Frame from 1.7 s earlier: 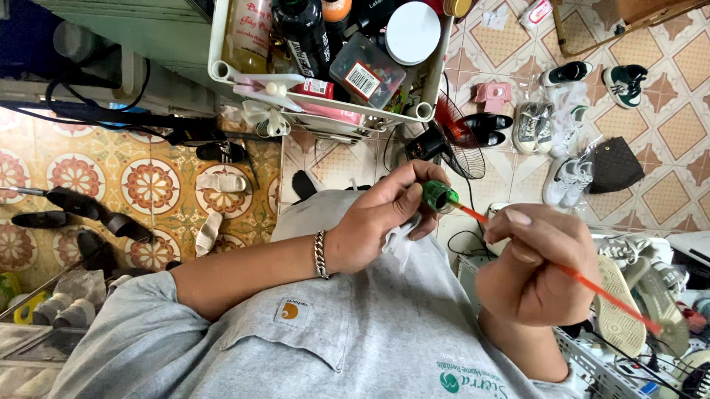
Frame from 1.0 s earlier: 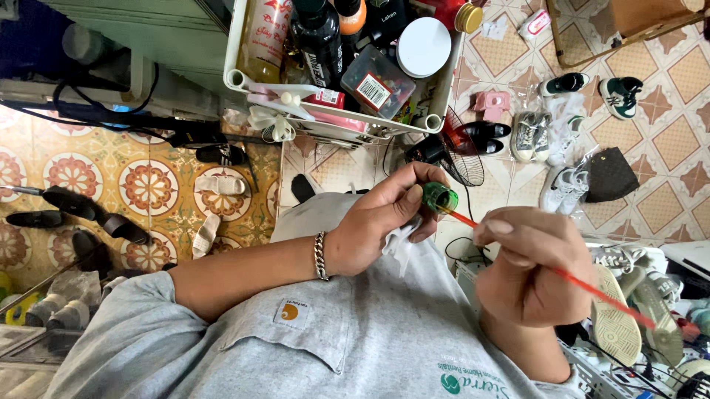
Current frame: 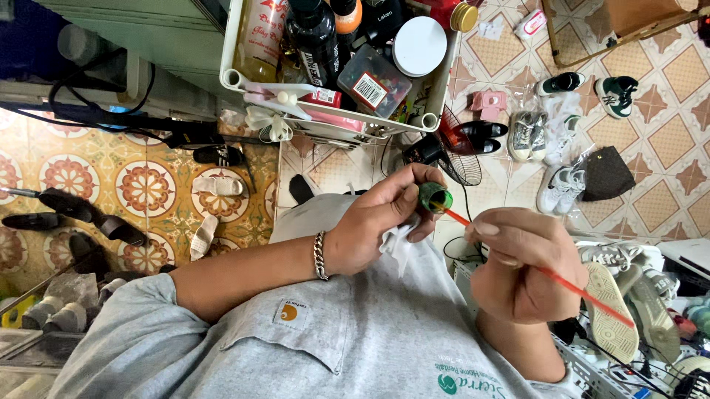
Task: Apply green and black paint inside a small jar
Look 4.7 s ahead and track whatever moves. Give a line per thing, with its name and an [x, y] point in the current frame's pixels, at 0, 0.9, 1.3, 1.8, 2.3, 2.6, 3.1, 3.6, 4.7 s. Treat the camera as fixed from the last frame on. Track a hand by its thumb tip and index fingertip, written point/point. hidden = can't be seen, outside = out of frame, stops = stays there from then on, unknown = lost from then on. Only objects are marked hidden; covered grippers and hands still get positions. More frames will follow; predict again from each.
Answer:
orange-handled paintbrush: [538, 267] [532, 258] [526, 259] [527, 255] [522, 249] [528, 245] [525, 248] [525, 254] [507, 261]
right hand: [510, 237]/[491, 231] [494, 230]/[479, 224] [482, 231]/[471, 233] [482, 228]/[470, 230] [502, 230]/[476, 216] [486, 223]/[475, 222] [487, 228]/[476, 219] [484, 220]/[474, 227] [485, 223]/[467, 227]

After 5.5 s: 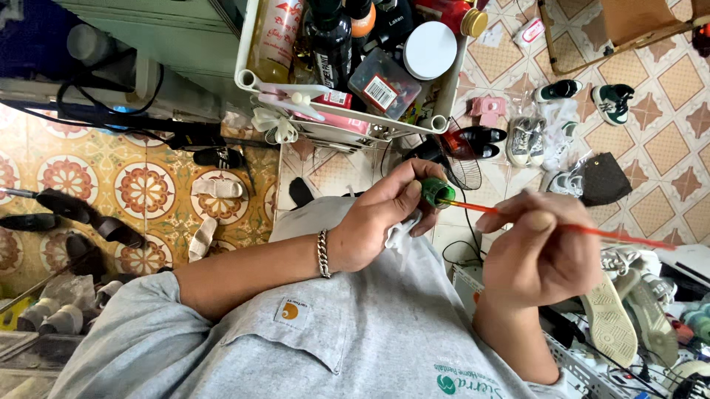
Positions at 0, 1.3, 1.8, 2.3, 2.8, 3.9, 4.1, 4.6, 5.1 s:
small green paint jar: [437, 193] [436, 175] [429, 168] [411, 156] [409, 152] [424, 188] [425, 189] [424, 189] [419, 186]
orange-handled paintbrush: [557, 224] [528, 261] [511, 280] [525, 280] [539, 284] [531, 243] [528, 247] [521, 249] [517, 240]
left hand: [419, 185]/[444, 184] [419, 171]/[447, 166] [413, 167]/[443, 164] [397, 158]/[425, 152] [393, 155]/[420, 144] [405, 184]/[431, 175] [405, 183]/[432, 175] [404, 184]/[432, 177] [400, 182]/[426, 172]
right hand: [543, 214]/[528, 202] [544, 258]/[534, 248] [520, 284]/[520, 284] [555, 291]/[545, 285] [542, 288]/[536, 276] [505, 215]/[493, 205] [503, 218]/[492, 208] [493, 225]/[482, 213] [488, 220]/[476, 206]

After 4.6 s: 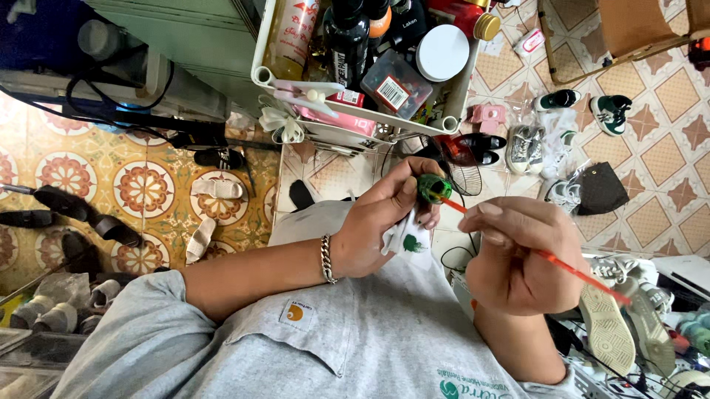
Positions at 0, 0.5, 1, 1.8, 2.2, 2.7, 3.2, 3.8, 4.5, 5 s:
orange-handled paintbrush: [532, 248] [529, 239] [528, 238] [518, 234] [520, 232] [527, 233] [531, 232] [527, 236] [531, 234] [544, 230]
left hand: [415, 184]/[441, 178] [410, 182]/[435, 173] [410, 179]/[434, 172] [409, 179]/[432, 171] [408, 178]/[432, 170] [411, 175]/[435, 168] [414, 179]/[439, 173] [413, 178]/[438, 172] [412, 178]/[436, 174] [408, 172]/[429, 166]
right hand: [506, 224]/[493, 213] [501, 219]/[488, 205] [494, 222]/[486, 213] [496, 208]/[480, 204] [490, 209]/[478, 212] [498, 213]/[486, 208] [504, 213]/[491, 204] [498, 217]/[485, 209] [504, 222]/[492, 214] [518, 216]/[512, 206]

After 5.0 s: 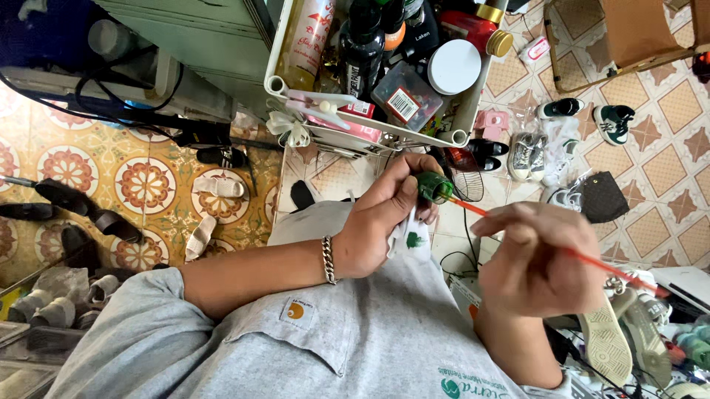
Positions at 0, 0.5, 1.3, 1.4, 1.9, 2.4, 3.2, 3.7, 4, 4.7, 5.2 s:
small green paint jar: [434, 187] [437, 186] [437, 182] [439, 183] [439, 182] [417, 166] [417, 158] [425, 155] [428, 155] [421, 128] [418, 134]
orange-handled paintbrush: [551, 244] [572, 226] [566, 248] [567, 249] [583, 254] [508, 257] [505, 235] [511, 219] [502, 213] [553, 198] [560, 187]
white tissue: [409, 237] [411, 236] [412, 234] [412, 234] [412, 236] [402, 228] [418, 224] [436, 223] [434, 216] [491, 192] [496, 183]
left hand: [416, 180]/[437, 174] [418, 180]/[440, 173] [420, 176]/[444, 168] [422, 177]/[446, 168] [424, 178]/[445, 169] [399, 160]/[427, 158] [400, 163]/[424, 149] [410, 160]/[435, 148] [411, 164]/[437, 143] [403, 156]/[426, 103] [404, 162]/[409, 127]
right hand: [527, 228]/[520, 218] [599, 218]/[586, 225] [580, 248]/[578, 241] [584, 250]/[583, 243] [606, 258]/[608, 254] [516, 257]/[524, 259] [486, 232]/[510, 237] [485, 219]/[506, 217] [484, 214]/[502, 209] [546, 199]/[560, 197] [551, 187]/[563, 189]

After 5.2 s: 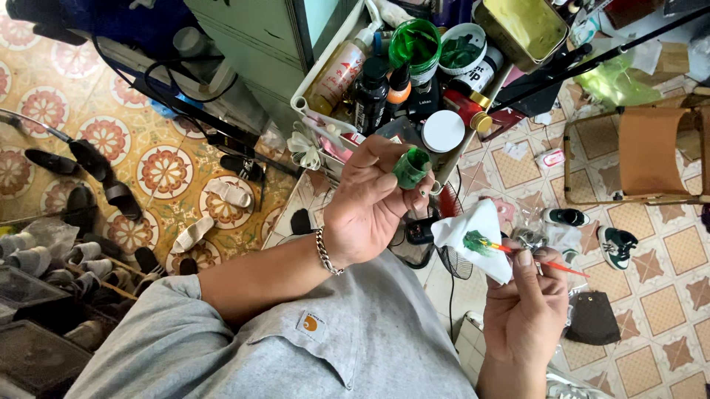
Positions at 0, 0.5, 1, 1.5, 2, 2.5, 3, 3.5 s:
small green paint jar: [412, 168] [428, 168] [424, 152] [429, 162] [435, 171] stops
orange-handled paintbrush: [529, 257] [528, 257] [531, 259] [533, 213] [570, 215] [553, 226] [498, 241] [453, 262]
white tissue: [474, 239] [472, 239] [475, 240] [489, 174] [534, 186] [502, 209] [446, 238] [410, 255]
left hand: [391, 181]/[402, 155] [423, 186]/[418, 166] [421, 166]/[420, 142] [386, 151]/[402, 131] [421, 156]/[427, 149] [374, 193]/[404, 164] [372, 230]/[387, 202] [284, 254]/[294, 232]
right hand: [522, 255]/[532, 259] [519, 256]/[531, 257] [523, 256]/[533, 258] [516, 196]/[529, 205] [566, 213]/[574, 213] [551, 228]/[565, 217] [499, 245]/[509, 234] [452, 267]/[464, 259]

